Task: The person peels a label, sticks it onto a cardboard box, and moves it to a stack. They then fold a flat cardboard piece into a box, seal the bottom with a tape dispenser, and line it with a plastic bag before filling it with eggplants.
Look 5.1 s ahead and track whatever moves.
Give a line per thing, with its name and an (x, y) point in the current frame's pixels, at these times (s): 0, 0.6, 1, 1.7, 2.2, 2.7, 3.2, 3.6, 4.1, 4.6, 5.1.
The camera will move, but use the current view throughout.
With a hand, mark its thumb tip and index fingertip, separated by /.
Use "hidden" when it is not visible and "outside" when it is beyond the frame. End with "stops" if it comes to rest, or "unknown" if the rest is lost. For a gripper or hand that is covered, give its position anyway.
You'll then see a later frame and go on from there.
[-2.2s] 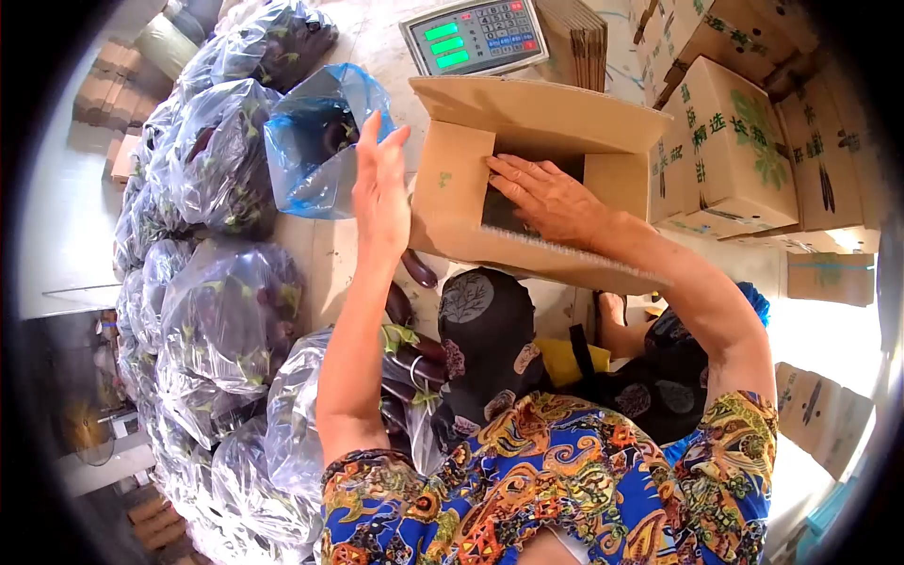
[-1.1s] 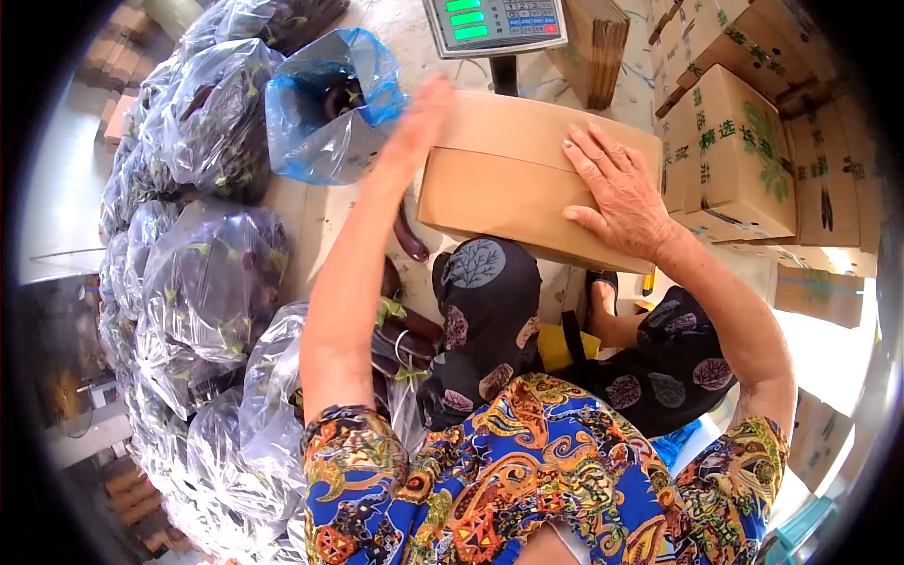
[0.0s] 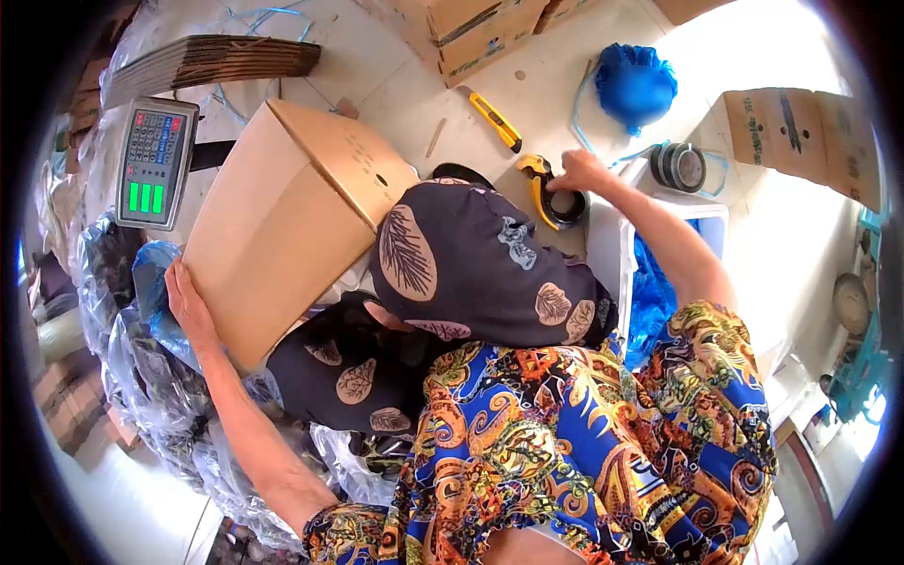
brown cardboard box: (290, 219) (284, 234) (278, 228) (271, 241) (269, 250) (275, 251) (286, 255) (286, 255) (286, 255) (286, 255) (292, 239)
yellow tape dispenser: (552, 192) (573, 166) (519, 38) (268, 180) (163, 260) (196, 257) (197, 271) (195, 284) (206, 283) (209, 289) (203, 301)
left hand: (178, 267)/(183, 256) (182, 270)/(188, 260) (189, 261)/(193, 251) (194, 260)/(194, 252) (192, 269)/(192, 259) (192, 266)/(193, 256) (156, 330)/(173, 299) (172, 311)/(180, 297) (189, 351)/(204, 347) (226, 312)/(238, 309) (257, 262)/(259, 264)
right hand: (550, 188)/(566, 168) (591, 169)/(586, 161) (604, 23)/(544, 50) (232, 164)/(265, 141) (160, 306)/(147, 202) (223, 279)/(181, 226) (230, 290)/(181, 249) (226, 298)/(176, 267) (238, 301)/(185, 264) (233, 301)/(187, 271) (223, 319)/(181, 289)

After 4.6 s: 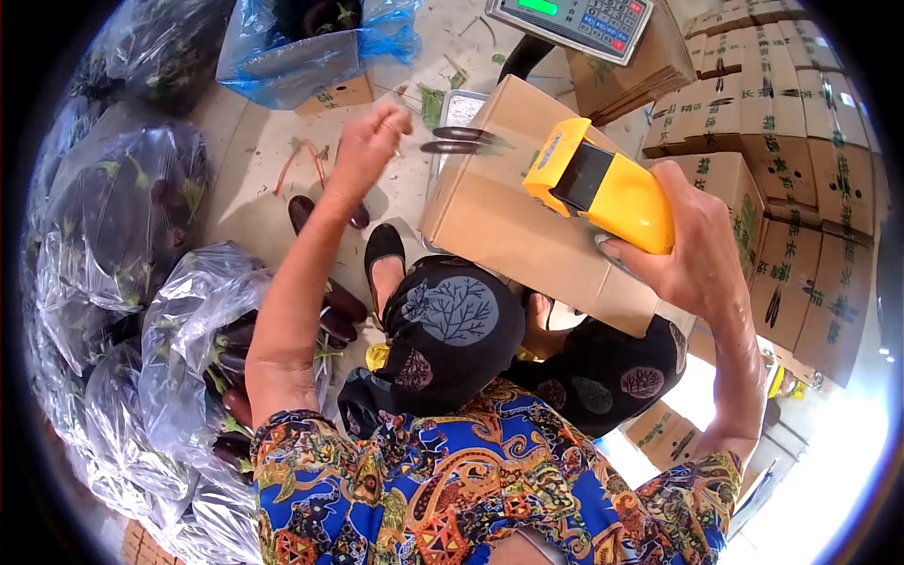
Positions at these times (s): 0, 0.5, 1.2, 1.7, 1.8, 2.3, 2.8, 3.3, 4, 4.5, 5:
brown cardboard box: (540, 209) (540, 207) (534, 207) (577, 221) (576, 216) (580, 221) (603, 232) (598, 230) (621, 254) (637, 255) (538, 186)
yellow tape dispenser: (599, 188) (594, 186) (596, 190) (663, 243) (674, 263) (665, 281) (628, 293) (624, 277) (577, 348) (601, 342) (601, 342)
left hand: (404, 115)/(404, 129) (466, 147)/(453, 144) (462, 78)/(463, 67) (567, 94)/(568, 64) (567, 111)/(573, 84) (554, 122)/(547, 91) (561, 123)/(556, 93) (556, 130)/(557, 99) (564, 130)/(569, 101) (566, 123)/(567, 94) (461, 53)/(428, 37)
right hand: (624, 245)/(649, 193) (612, 236)/(648, 191) (612, 240)/(645, 193) (663, 280)/(689, 240) (671, 295)/(695, 263) (651, 305)/(675, 277) (611, 308)/(634, 289) (620, 290)/(627, 273) (567, 353)/(582, 338) (656, 230)/(649, 209) (560, 209)/(556, 199)

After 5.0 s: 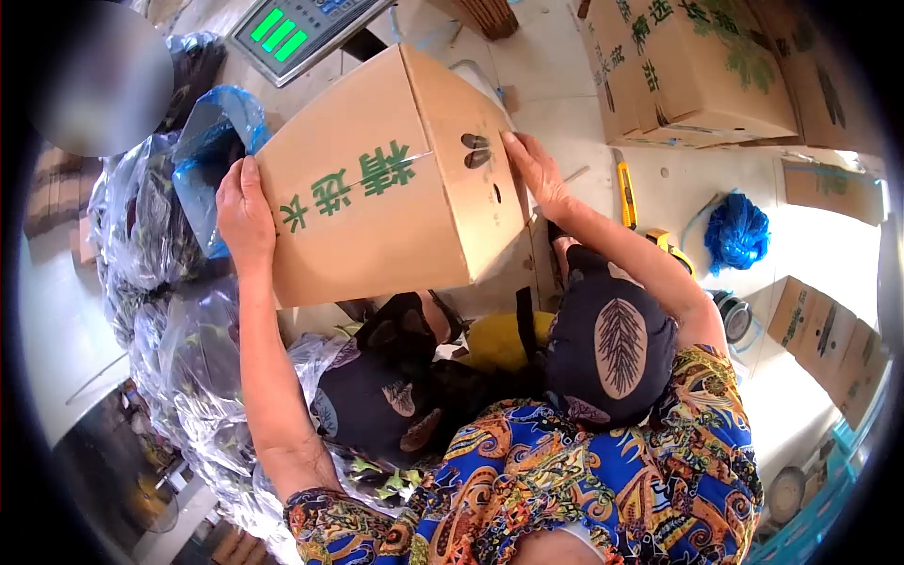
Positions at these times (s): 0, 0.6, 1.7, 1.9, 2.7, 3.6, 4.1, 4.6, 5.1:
brown cardboard box: (388, 184) (398, 152) (489, 162) (494, 166) (518, 241) (468, 224) (475, 222) (459, 217) (434, 205)
left hand: (249, 163)/(243, 160) (263, 175)/(289, 156) (420, 220)/(399, 199) (423, 222)/(400, 203) (434, 257)/(411, 234) (336, 232)/(340, 216) (377, 210)/(394, 195) (361, 216)/(368, 197) (342, 212)/(351, 206)
right hand: (503, 150)/(510, 135) (451, 190)/(446, 172) (466, 93)/(496, 59) (423, 10)/outside outside (530, 100)/(551, 98) (520, 146)/(527, 138) (470, 54)/(468, 56) (677, 207)/(666, 208)

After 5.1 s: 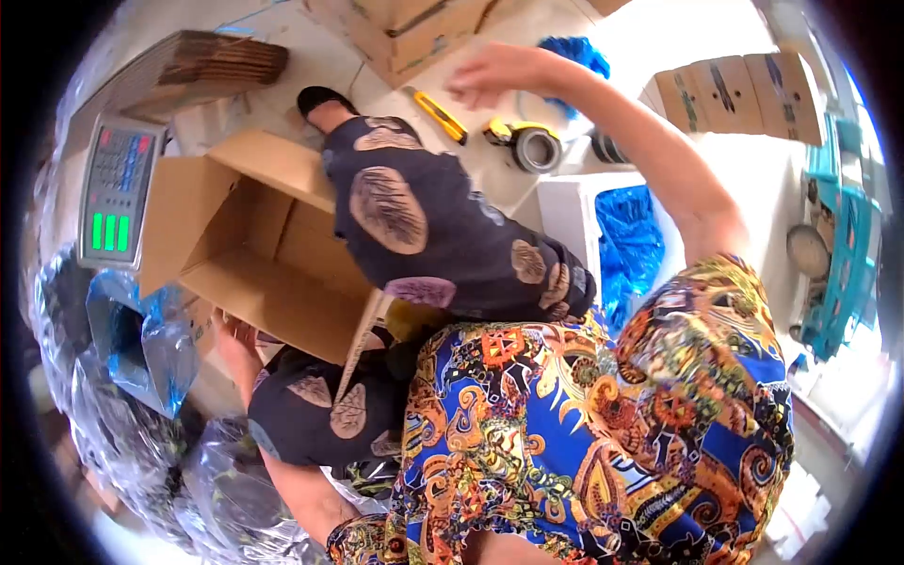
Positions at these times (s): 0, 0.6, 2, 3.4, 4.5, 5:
brown cardboard box: (268, 254) (220, 254) (258, 303) stops
blue plastic liner bag: hidden (598, 236) (334, 189) (233, 308) (172, 269) (208, 295)
left hand: (214, 313)/(223, 303) (211, 317)/(203, 299) (139, 232)/(139, 209) (138, 308)/(133, 284) (110, 338)/(102, 323) (148, 382)/(143, 372)
right hand: (453, 83)/(452, 93) (593, 236)/(604, 226) (490, 200)/(453, 144) (317, 198)/(327, 188) (196, 123)/(181, 141) (250, 79)/(260, 89)

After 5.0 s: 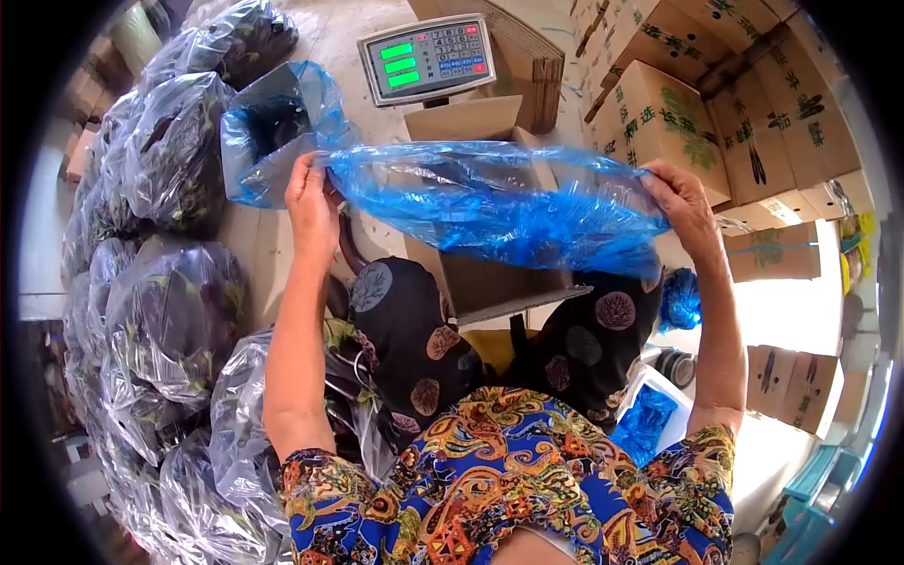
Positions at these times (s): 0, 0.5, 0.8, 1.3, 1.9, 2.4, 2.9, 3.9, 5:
blue plastic liner bag: (494, 205) (479, 171) (468, 158) (501, 187) (489, 163) (497, 197) (499, 231) (501, 241) (490, 234)
left hand: (319, 163)/(328, 154) (323, 158)/(329, 148) (328, 157)/(334, 149) (357, 245)/(361, 246) (450, 183)/(448, 158) (411, 251)/(414, 240) (377, 316)/(380, 310) (403, 262)/(411, 242) (398, 283)/(415, 258)
right hand: (647, 177)/(639, 182) (615, 90)/(601, 99) (583, 77)/(576, 89) (627, 178)/(626, 182) (536, 171)/(536, 161) (581, 296)/(578, 288) (529, 370)/(507, 356) (600, 264)/(601, 259) (605, 187)/(613, 177)

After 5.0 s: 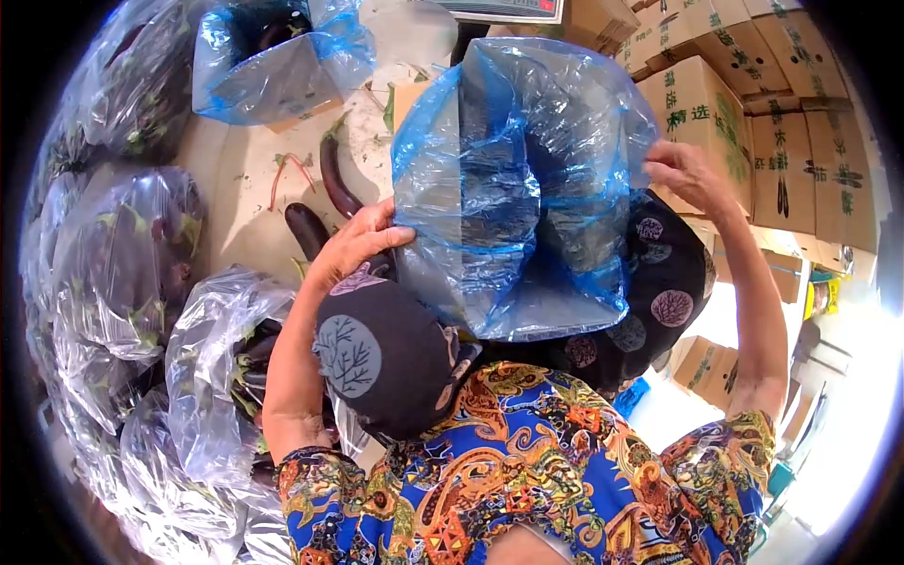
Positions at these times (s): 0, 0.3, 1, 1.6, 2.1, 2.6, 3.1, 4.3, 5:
blue plastic liner bag: (520, 191) (520, 181) (522, 184) (520, 205) (516, 205) (539, 188) (531, 156) (533, 148) (535, 142)
clear plastic bag of eggplants: (240, 367) (240, 367) (240, 367) (240, 367) (240, 367) (240, 367) (240, 367) (250, 428) (252, 397)
left hand: (409, 231)/(425, 202) (387, 179)/(381, 160) (408, 62)/(412, 72) (405, 96)/(402, 104) (379, 113)/(375, 109) (472, 139)/(477, 99) (398, 204)/(380, 172) (318, 344)/(302, 345) (206, 359)/(179, 359)
right hand: (644, 171)/(648, 162) (592, 148)/(603, 103) (604, 85)/(600, 62) (594, 99)/(592, 92) (617, 122)/(614, 92) (558, 212)/(543, 177) (521, 234)/(500, 204) (541, 232)/(530, 207) (571, 227)/(565, 206)

